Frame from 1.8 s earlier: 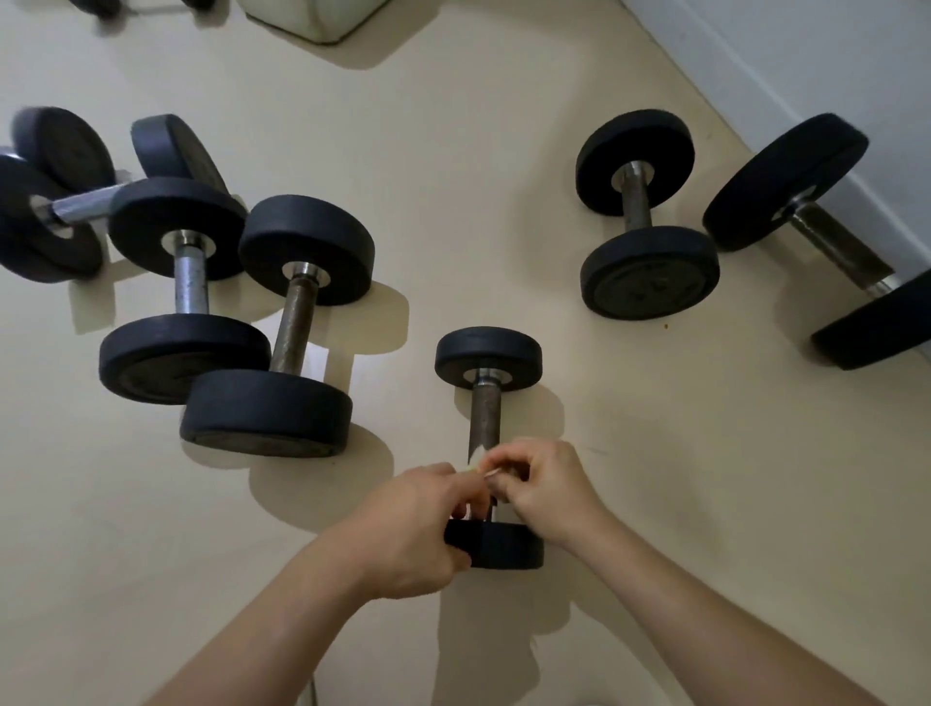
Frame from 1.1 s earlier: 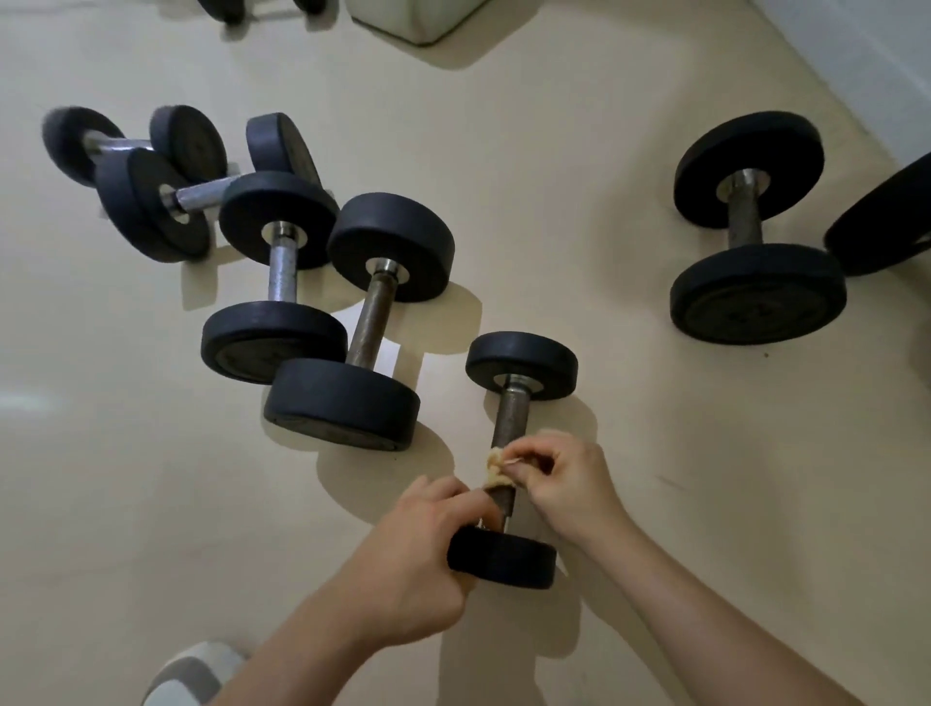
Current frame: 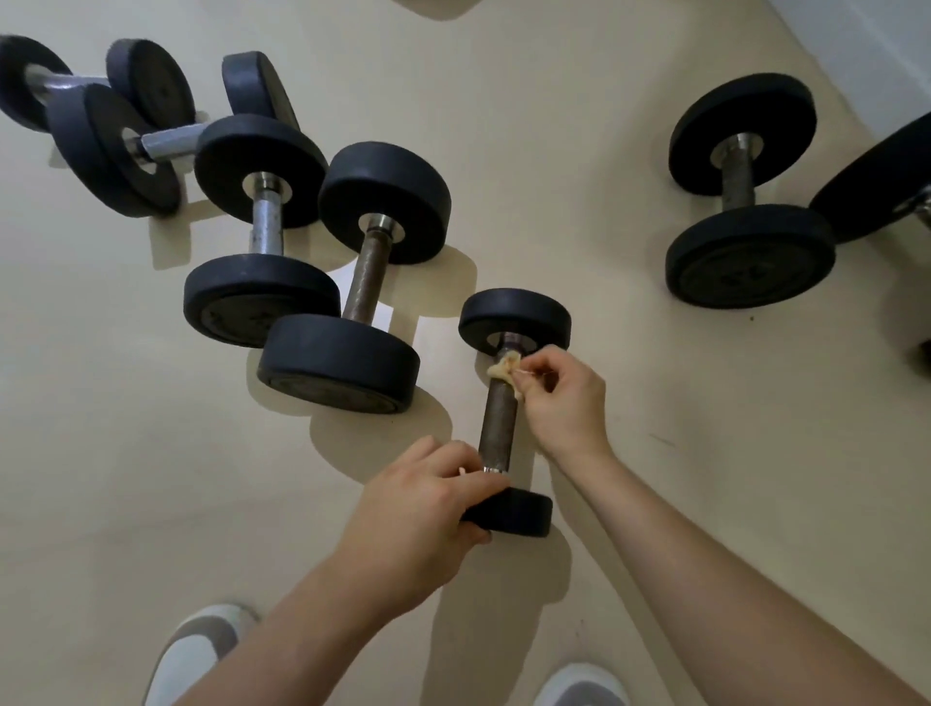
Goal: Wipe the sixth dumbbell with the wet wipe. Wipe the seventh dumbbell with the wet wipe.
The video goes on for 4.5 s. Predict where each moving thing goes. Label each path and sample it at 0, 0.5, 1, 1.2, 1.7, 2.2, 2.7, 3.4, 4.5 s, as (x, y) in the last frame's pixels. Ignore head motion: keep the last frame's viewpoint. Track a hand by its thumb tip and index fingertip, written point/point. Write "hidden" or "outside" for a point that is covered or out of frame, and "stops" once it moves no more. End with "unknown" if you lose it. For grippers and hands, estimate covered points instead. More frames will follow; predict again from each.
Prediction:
stained wet wipe: (505, 367) (496, 383) (433, 409) (445, 346) (418, 342) (346, 407) (367, 342) (367, 424) (664, 300)
small black dumbbell: (499, 415) (484, 405) (428, 399) (421, 396) (415, 395) (377, 382) (363, 387) (371, 380) (371, 380)
left hand: (480, 554)/(505, 492) (453, 527)/(482, 479) (387, 527)/(392, 480) (362, 518)/(375, 478) (346, 518)/(367, 468) (278, 479)/(313, 436) (354, 473)/(303, 439) (290, 367)/(313, 368) (685, 262)/(706, 260)
right hand: (513, 373)/(513, 374) (510, 389)/(503, 384) (444, 410)/(436, 408) (456, 354)/(448, 350) (436, 343)/(430, 347) (361, 408)/(358, 407) (386, 347)/(382, 351) (362, 425)/(361, 425) outside/(853, 204)

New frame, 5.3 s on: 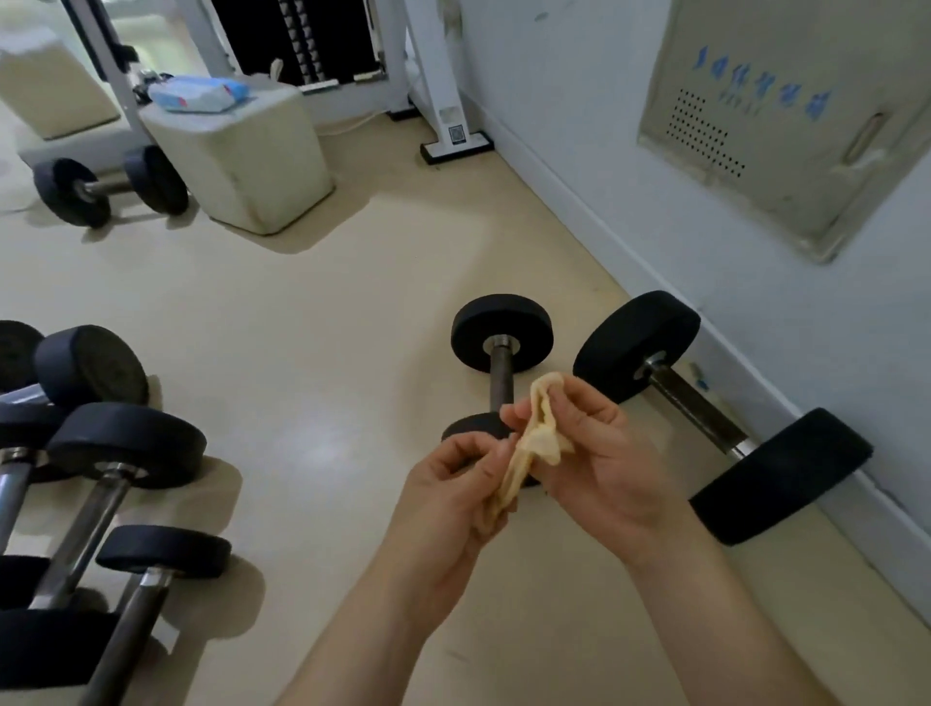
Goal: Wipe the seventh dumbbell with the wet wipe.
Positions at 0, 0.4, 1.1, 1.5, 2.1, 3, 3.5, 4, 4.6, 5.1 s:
stained wet wipe: (532, 437) (569, 484) (478, 482) (458, 458) (465, 537) (425, 553) (432, 509) (430, 479) (386, 512) (380, 510)
medium black dumbbell: (500, 381) (504, 385) (464, 505) (469, 510) (464, 505) (435, 500) (423, 513) (440, 506) (403, 511) (395, 508)
left hand: (520, 447)/(517, 459) (511, 453)/(511, 416) (440, 594)/(456, 565) (450, 593)/(463, 566) (459, 600)/(464, 565) (410, 606)/(421, 564) (390, 624)/(418, 554) (407, 652)/(426, 573) (331, 641)/(356, 577) (304, 616)/(335, 573)
right hand: (546, 393)/(523, 392) (579, 463)/(575, 418) (490, 471)/(484, 447) (458, 456)/(460, 444) (460, 531)/(459, 519) (413, 533)/(409, 526) (427, 499)/(419, 497) (436, 463)/(436, 456) (394, 487)/(392, 481) (392, 505)/(388, 497)

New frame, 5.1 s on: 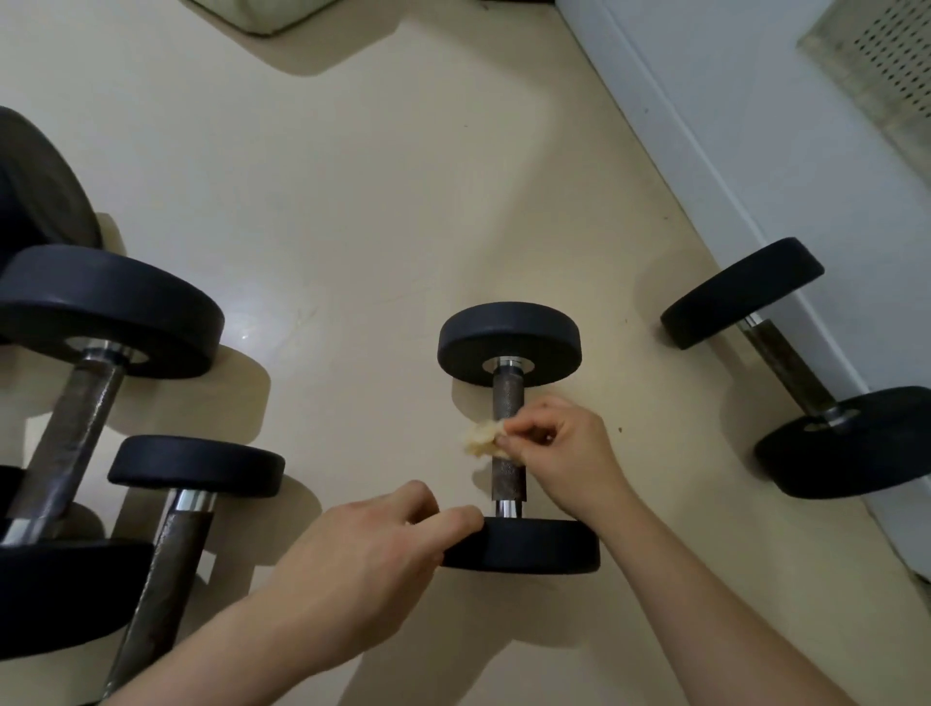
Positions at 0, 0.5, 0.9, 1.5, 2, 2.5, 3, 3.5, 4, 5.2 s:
stained wet wipe: (484, 438) (472, 398) (436, 418) (427, 407) (448, 426) (410, 476) (387, 487) (379, 456) (359, 416) (346, 458)
medium black dumbbell: (509, 440) (490, 438) (454, 435) (441, 435) (436, 429) (420, 428) (393, 426) (368, 427) (347, 426) (308, 422)
left hand: (436, 561)/(481, 517) (431, 594)/(462, 522) (377, 593)/(383, 534) (403, 593)/(409, 518) (392, 579)/(397, 513) (349, 586)/(357, 516) (338, 578)/(334, 524) (329, 586)/(342, 503) (319, 600)/(343, 517) (337, 567)/(322, 498)
right hand: (499, 435)/(497, 425) (495, 387)/(494, 377) (453, 426)/(450, 415) (437, 384)/(441, 374) (442, 372)/(440, 367) (407, 478)/(403, 467) (394, 507)/(385, 496) (366, 438)/(368, 430) (357, 395)/(348, 388) (351, 481)/(333, 480)

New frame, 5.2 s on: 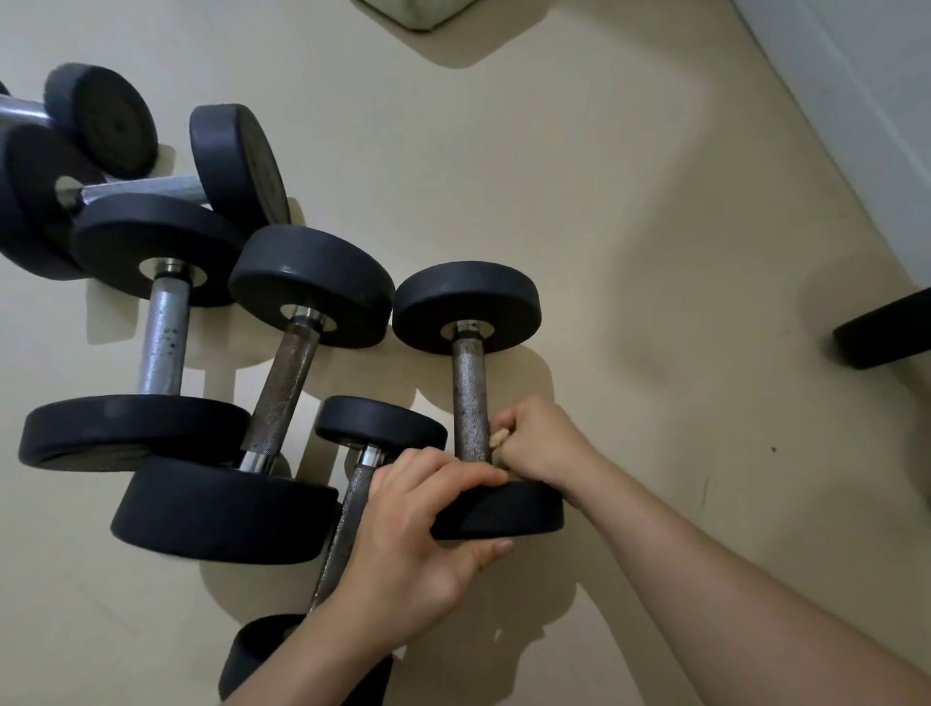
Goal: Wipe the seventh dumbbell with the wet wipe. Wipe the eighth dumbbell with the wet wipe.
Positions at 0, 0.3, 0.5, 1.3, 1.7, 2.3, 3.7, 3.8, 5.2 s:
stained wet wipe: (499, 438) (501, 449) (491, 396) (801, 333) outside outside (881, 395) (886, 406) (861, 500)
large black dumbbell: (895, 332) (895, 332) (895, 332) (895, 332) (895, 332) (895, 332) (886, 463) (879, 460) (849, 481)
left hand: (519, 540)/(508, 473) (507, 538)/(499, 470) (503, 541)/(501, 472) (767, 331)/(763, 340) outside outside outside outside outside
right hand: (503, 460)/(485, 458) (504, 481)/(489, 470) (489, 412)/(482, 405) (841, 294)/(807, 294) outside outside (889, 392)/(861, 382) (888, 416)/(872, 407) (858, 496)/(842, 487)

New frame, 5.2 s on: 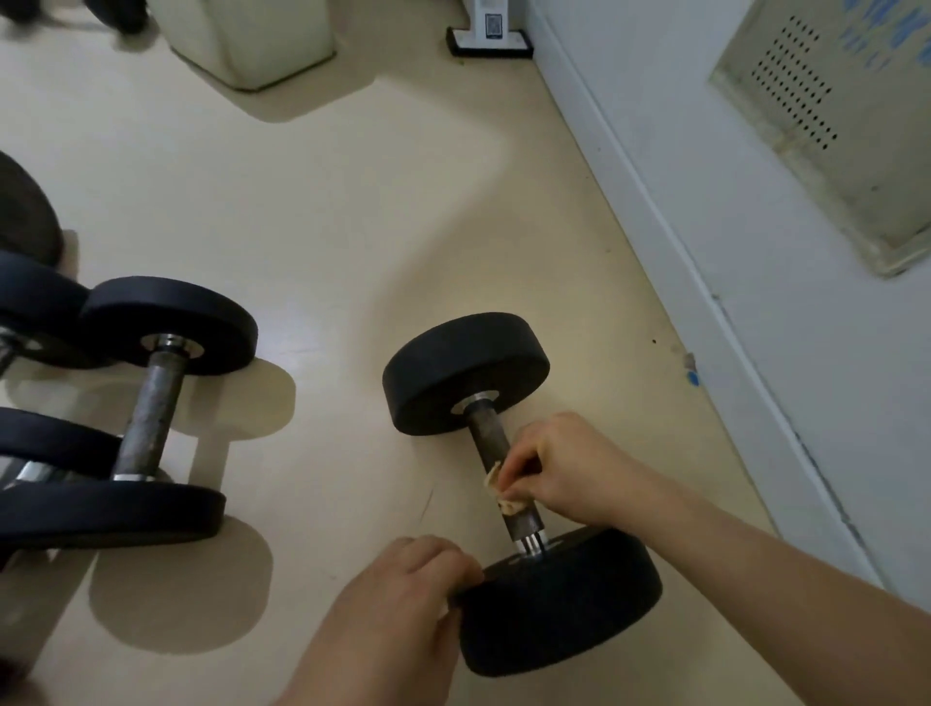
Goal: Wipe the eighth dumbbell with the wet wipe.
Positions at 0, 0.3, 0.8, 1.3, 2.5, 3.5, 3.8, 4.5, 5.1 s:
stained wet wipe: (502, 492) (475, 521) (395, 548) (323, 487) hidden (313, 485) (352, 573) (488, 516) (522, 431)
large black dumbbell: (505, 476) (457, 486) (396, 522) (336, 553) (297, 564) (301, 567) (324, 549) (467, 487) (527, 469)
left hand: (493, 595)/(517, 554) (520, 653)/(477, 593) (426, 687)/(401, 595) outside/(342, 660) (367, 667)/(358, 605) (321, 486)/(309, 480) (358, 571)/(346, 574) (490, 518)/(489, 520) (521, 426)/(527, 430)
right hand: (497, 488)/(489, 481) (468, 511)/(461, 508) (402, 556)/(385, 540) (331, 492)/(330, 489) (352, 575)/(350, 570) outside/(294, 650) (361, 695)/(364, 621) (543, 513)/(572, 467) (614, 481)/(612, 450)

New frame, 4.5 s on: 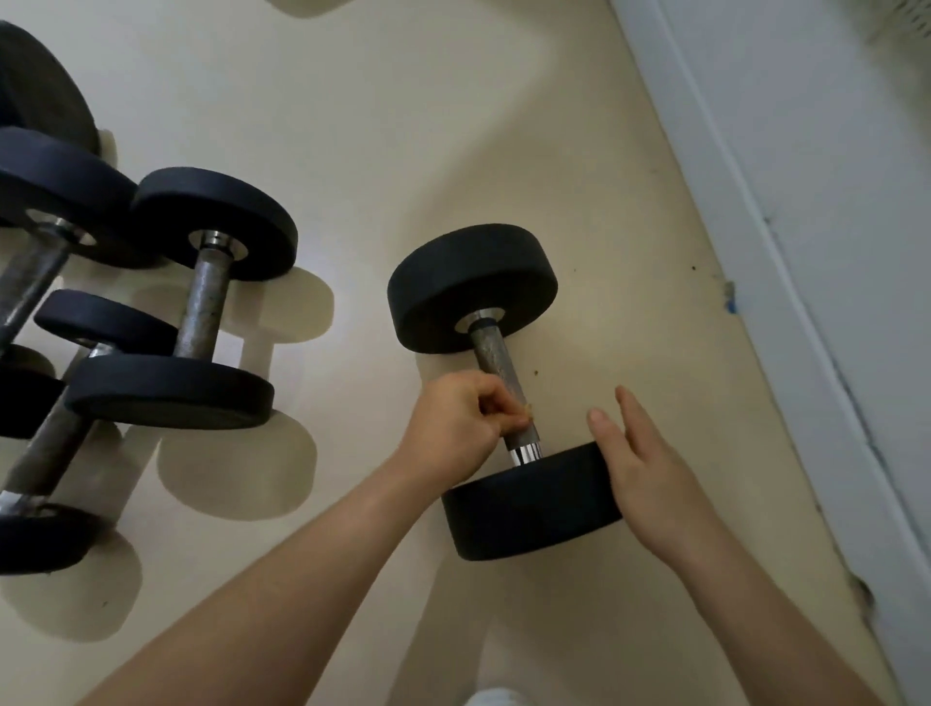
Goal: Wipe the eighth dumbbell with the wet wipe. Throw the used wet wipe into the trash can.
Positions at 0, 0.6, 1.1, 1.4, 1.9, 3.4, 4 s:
stained wet wipe: (524, 413) (561, 337) (577, 386) (572, 401) (593, 391) (597, 278) hidden
large black dumbbell: (503, 389) (567, 373) (560, 369) (555, 370) (573, 366) (611, 355) (611, 355)
left hand: (525, 416)/(525, 416) (560, 332)/(567, 335) (571, 378)/(576, 380) (568, 393)/(573, 390) (587, 389)/(591, 392) (606, 238)/(640, 257) unknown
right hand: (581, 406)/(609, 373) (650, 385)/(649, 362) (638, 387)/(638, 367) (629, 390)/(626, 372) (664, 388)/(684, 381) (672, 242)/(600, 265) unknown

